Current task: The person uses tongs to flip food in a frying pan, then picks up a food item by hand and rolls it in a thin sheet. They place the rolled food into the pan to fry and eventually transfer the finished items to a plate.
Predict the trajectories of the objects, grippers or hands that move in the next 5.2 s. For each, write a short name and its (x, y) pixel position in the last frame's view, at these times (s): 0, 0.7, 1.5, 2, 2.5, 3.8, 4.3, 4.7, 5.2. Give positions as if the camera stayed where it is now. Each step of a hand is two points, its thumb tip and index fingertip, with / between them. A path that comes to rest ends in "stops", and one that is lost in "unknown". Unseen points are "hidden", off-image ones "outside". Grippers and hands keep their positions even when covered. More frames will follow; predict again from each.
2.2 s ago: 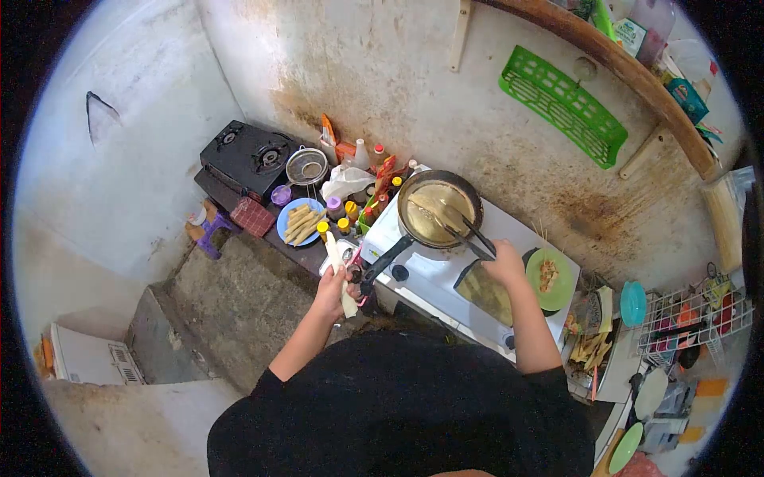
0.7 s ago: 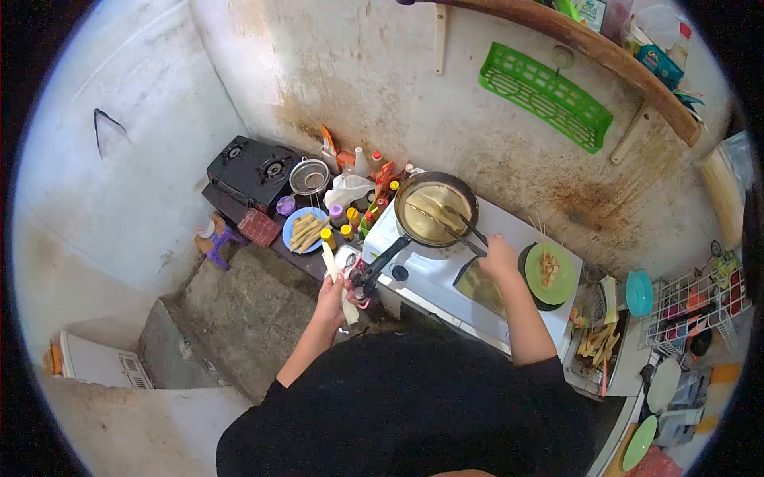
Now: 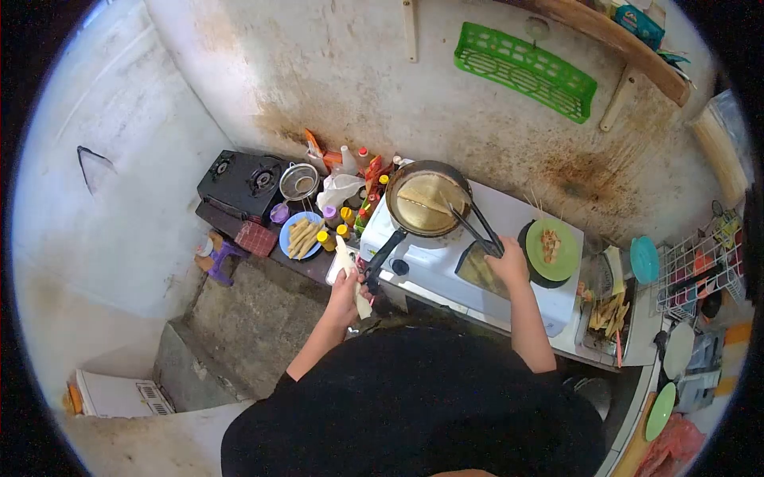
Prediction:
black and steel tongs: (475, 225) (449, 223) (450, 214) (470, 212) (452, 217) (449, 216) (436, 216) (445, 220) (459, 238)
golden fried spring rolls: (427, 202) (419, 201) (421, 191) (435, 192) (419, 201) (418, 199) (407, 197) (418, 184) (438, 194)
pale wrapped spring roll: (352, 277) (351, 271) (343, 271) (339, 272) (342, 268) (341, 281) (335, 289) (331, 291) (341, 285)
left hand: (355, 269)/(357, 269) (353, 266)/(356, 264) (345, 265)/(349, 263) (341, 266)/(343, 265) (343, 261)/(346, 260) (345, 274)/(346, 275) (337, 280)/(342, 277) (333, 284)/(337, 281) (345, 277)/(346, 277)
right hand: (489, 258)/(501, 237) (470, 251)/(472, 228) (467, 240)/(472, 232) (485, 236)/(488, 235) (470, 240)/(472, 238) (467, 233)/(472, 237) (451, 230)/(455, 233) (457, 252)/(463, 239) (470, 277)/(479, 258)

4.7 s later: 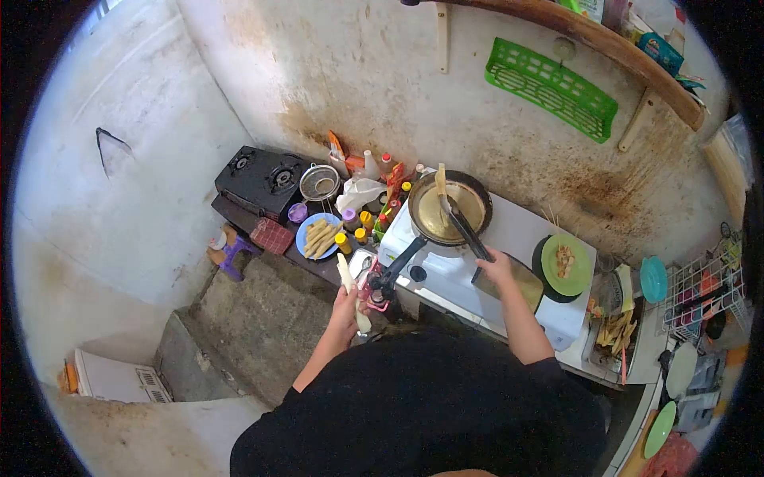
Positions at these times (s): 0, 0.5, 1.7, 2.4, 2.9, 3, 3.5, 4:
black and steel tongs: (466, 230) (479, 248) (493, 249) (495, 240) (500, 238) (500, 237) (504, 237) (500, 229)
golden fried spring rolls: (442, 193) (461, 204) (477, 201) (477, 194) (485, 193) (487, 192) (493, 194) (484, 178)
pale wrapped spring roll: (352, 292) (362, 286) (374, 278) stops
left hand: (355, 285)/(359, 282) (367, 279)/(368, 279) (378, 272)/(382, 269) stops
right hand: (475, 261)/(482, 249) (487, 287)/(497, 269) (500, 293)/(511, 275) (501, 278)/(513, 260) (502, 275)/(516, 260) (502, 274)/(517, 260) (505, 274)/(519, 260) (500, 268)/(516, 252)

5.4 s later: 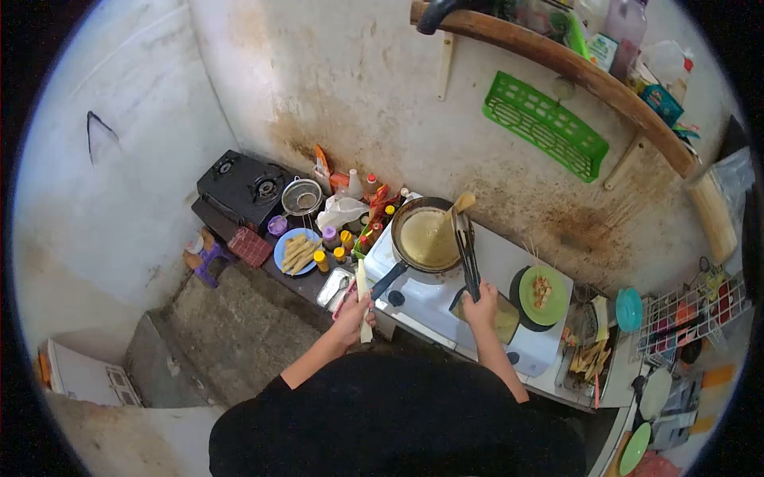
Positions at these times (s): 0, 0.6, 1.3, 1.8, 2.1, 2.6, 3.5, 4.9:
golden fried spring rolls: (460, 207) (473, 212) (473, 224) (473, 221) (470, 213) (469, 215) (470, 212) (466, 204)
right hand: (467, 294)/(481, 279) (473, 303)/(488, 289) (477, 302)/(493, 288) (478, 300)/(494, 286) (480, 291)/(494, 278) (479, 291)/(492, 277) (478, 286)/(492, 273) (474, 280)/(490, 267)

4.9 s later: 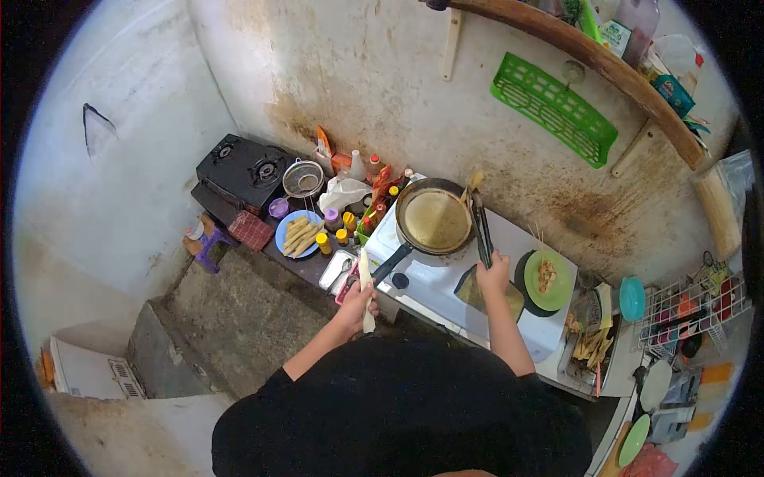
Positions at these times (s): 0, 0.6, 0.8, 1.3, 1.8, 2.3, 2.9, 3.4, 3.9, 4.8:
black and steel tongs: (481, 230) (490, 241) (489, 241) (479, 262) (471, 264) (470, 264) (475, 262) (533, 271) (609, 396) (602, 392)
golden fried spring rolls: (473, 185) (486, 197) (481, 194) (470, 212) (465, 209) (466, 213) (479, 209) (546, 219) (635, 369) (616, 360)
pale wrapped spring roll: (366, 290) (370, 290) (370, 291) (369, 293) (380, 290) (378, 290) (388, 293) (413, 313) (482, 359) (531, 373)
left hand: (370, 283)/(374, 283) (375, 285)/(378, 283) (375, 285)/(378, 284) (375, 287)/(379, 284) (388, 283)/(390, 282) (383, 284)/(387, 283) (394, 291)/(397, 292) (418, 314)/(421, 314) (492, 362)/(491, 358) (546, 382)/(541, 377)
right hand: (481, 263)/(497, 250) (487, 274)/(503, 262) (486, 274)/(501, 262) (476, 296)/(492, 283) (469, 300)/(484, 286) (464, 297)/(480, 283) (465, 299)/(486, 286) (520, 313)/(526, 305) (586, 417)/(596, 418) (584, 413)/(598, 411)

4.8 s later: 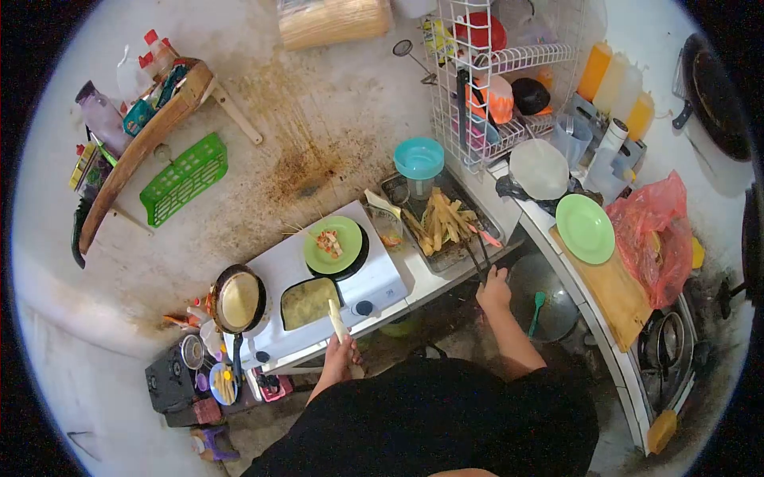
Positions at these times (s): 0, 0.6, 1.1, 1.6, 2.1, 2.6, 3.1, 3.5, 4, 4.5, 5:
black and steel tongs: (475, 252) (454, 258) (408, 282) (396, 299) (400, 299) (313, 304) (228, 324) (230, 326) (214, 314) (220, 317) (228, 319)
pale wrapped spring roll: (344, 336) (351, 308) (332, 283) (341, 277) (348, 281) (269, 304) (210, 318) (208, 320) (207, 320) (208, 322) (215, 319)
left hand: (349, 335)/(350, 332) (346, 305)/(356, 306) (335, 287)/(334, 283) (341, 286)/(328, 283) (326, 287)/(331, 293) (308, 375)/(311, 375) (252, 410)/(257, 409) (242, 396)/(247, 396) stops
right hand: (483, 285)/(497, 265) (474, 297)/(478, 281) (450, 314)/(441, 305) (440, 323)/(432, 319) (443, 321)/(436, 321) (346, 314)/(349, 317) (239, 330)/(245, 332) (238, 333)/(244, 334) (233, 314)/(224, 304) (240, 317)/(229, 309) (246, 321)/(239, 313)

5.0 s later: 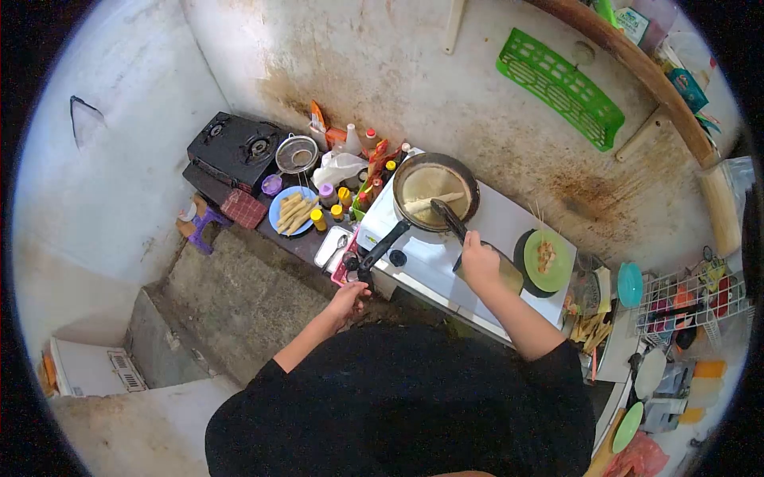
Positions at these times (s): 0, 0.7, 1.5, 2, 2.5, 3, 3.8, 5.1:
right hand: (471, 250)/(473, 235) (476, 255)/(477, 240) (464, 237)/(466, 232) (471, 241)/(477, 231) (475, 226)/(478, 235) stops

